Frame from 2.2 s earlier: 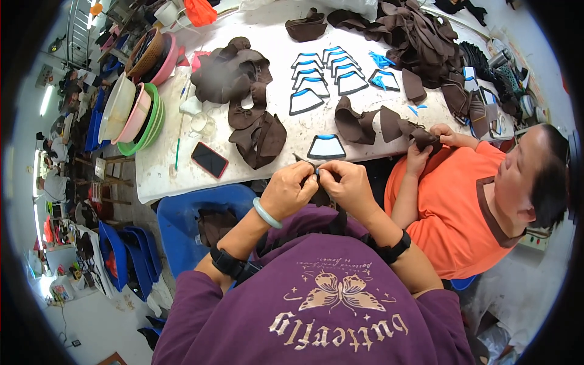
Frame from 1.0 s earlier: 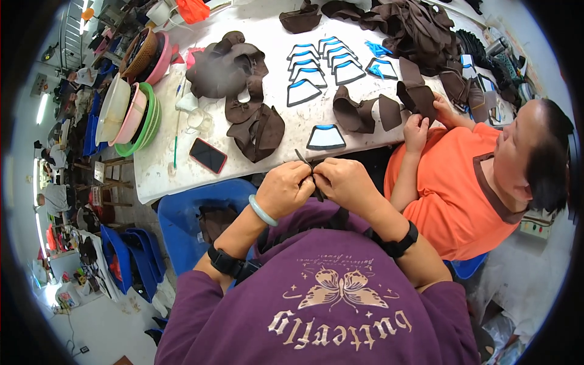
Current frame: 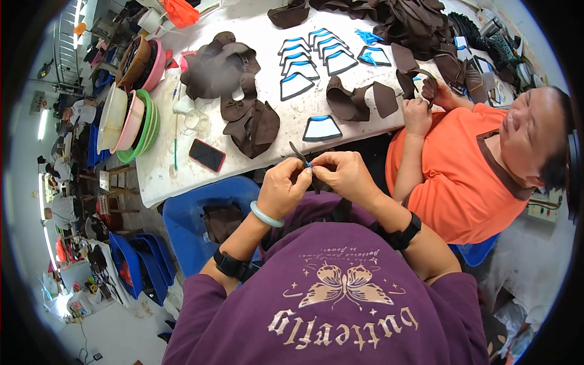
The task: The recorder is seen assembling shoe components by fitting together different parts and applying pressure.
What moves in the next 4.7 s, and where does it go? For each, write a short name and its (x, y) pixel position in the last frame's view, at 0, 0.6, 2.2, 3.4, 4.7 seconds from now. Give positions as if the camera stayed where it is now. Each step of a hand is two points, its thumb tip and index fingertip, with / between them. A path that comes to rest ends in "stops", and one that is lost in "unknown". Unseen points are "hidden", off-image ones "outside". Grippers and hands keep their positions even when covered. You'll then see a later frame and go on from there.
gray shoe panel with black edging: (306, 164) (315, 155) (290, 144) (294, 129) (284, 114)
small blue strip: hidden hidden hidden (374, 67) (299, 116)
left hand: (306, 169)/(302, 173) (307, 165)/(307, 173) (280, 150)/(282, 151) (282, 128)/(281, 127) (294, 111)/(303, 114)
right hand: (316, 169)/(315, 165) (331, 155)/(328, 159) (302, 150)/(301, 146) (378, 67)/(380, 65) (299, 102)/(300, 96)

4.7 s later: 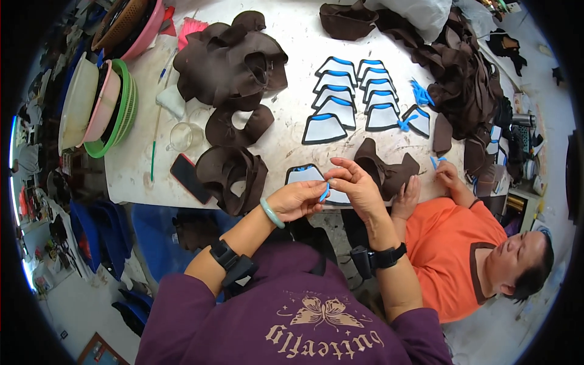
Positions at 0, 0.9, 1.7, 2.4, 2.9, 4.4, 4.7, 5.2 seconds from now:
small blue strip: (325, 192) (301, 187) (308, 174) (302, 169) stops
left hand: (321, 183)/(329, 188) (293, 184)/(293, 182) (300, 178)/(297, 177) (294, 171)/(290, 172) (293, 171)/(289, 172) (293, 169)/(288, 170) (293, 169)/(286, 167) (288, 184)/(291, 166)
right hand: (332, 179)/(332, 161) (306, 186)/(308, 185) (317, 173)/(318, 174) (310, 169)/(312, 169) (310, 168)/(312, 169) (307, 179)/(307, 168) (303, 166)/(313, 164) (301, 167)/(313, 164)

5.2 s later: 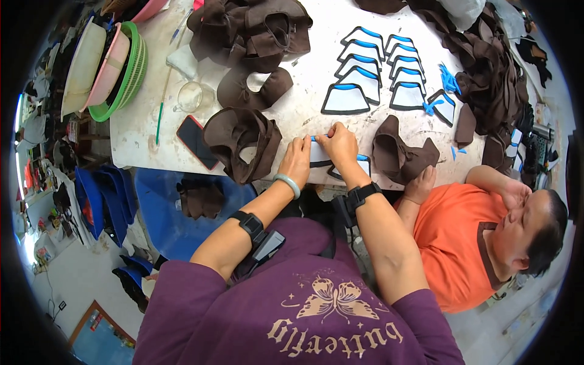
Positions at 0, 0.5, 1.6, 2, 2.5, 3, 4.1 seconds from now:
gray shoe panel with black edging: (318, 151) (319, 149) (375, 136) (389, 142) (399, 104) (385, 83) hidden
small blue strip: (315, 139) (318, 137) (374, 115) (390, 122) (399, 89) hidden hidden
left hand: (303, 155)/(308, 136) (308, 142)/(302, 135) (365, 126)/(357, 117) (381, 124)/(375, 128) (394, 92)/(391, 89) (364, 113)/(369, 108) (336, 310)/(338, 307)
right hand: (318, 139)/(332, 136) (328, 150)/(336, 144) (336, 267)/(337, 264) (301, 282)/(298, 281) (294, 289)/(291, 287) (288, 290)/(285, 286) (241, 253)/(239, 249)

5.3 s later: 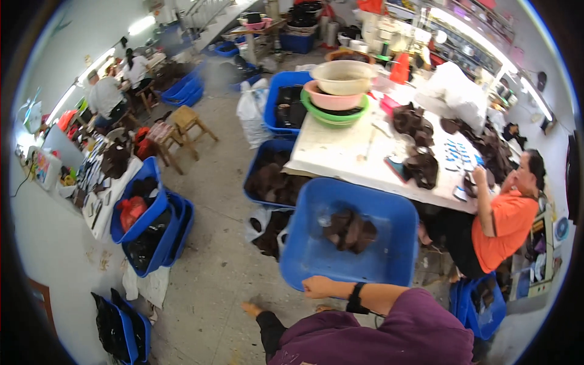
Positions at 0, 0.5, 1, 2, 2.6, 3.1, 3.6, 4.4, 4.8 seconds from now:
left hand: (245, 349)/(244, 350) (176, 288)/(182, 297) (177, 215)/(179, 221) (132, 140)/(129, 144) (163, 141)/(168, 142) (183, 138)/(185, 142) (173, 143)/(174, 148) (122, 139)/(123, 142) (108, 172)/(108, 174)
right hand: (307, 294)/(309, 291) (283, 270)/(290, 270) (246, 152)/(251, 154) (192, 104)/(194, 104) (147, 127)/(149, 126) (174, 123)/(175, 125) (162, 127)/(163, 129) (134, 136)/(132, 138) (134, 131)/(133, 133)

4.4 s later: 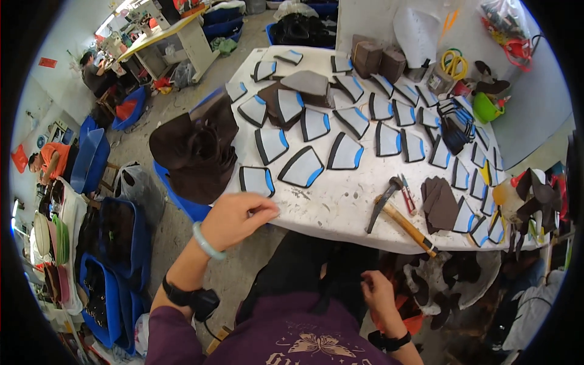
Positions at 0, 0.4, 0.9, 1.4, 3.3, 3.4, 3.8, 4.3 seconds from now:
gray shoe panel with black edging and blue strip: (288, 105) (288, 101) (286, 99) (343, 204) (342, 213) stops
left hand: (273, 213)/(273, 208) (292, 118)/(290, 114) (291, 112)/(288, 105) (313, 204)/(325, 189) (321, 234)/(333, 227) stops
right hand: (364, 284)/(366, 277) (366, 296)/(367, 292) (373, 287)/(375, 282) (356, 234)/(377, 203) (448, 208)/(458, 200) stops

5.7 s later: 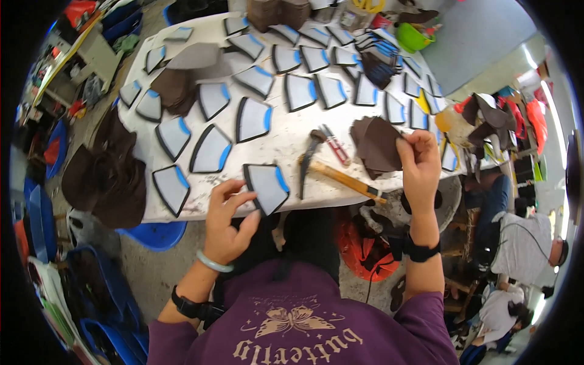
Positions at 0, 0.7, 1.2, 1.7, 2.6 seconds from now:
brown fabric piece: (381, 145) (318, 185) (316, 176) (302, 181) (282, 186)
right hand: (401, 140)/(407, 140) (323, 181)/(321, 168) (320, 168)/(320, 160) (302, 175)/(302, 169) (280, 180)/(286, 175)

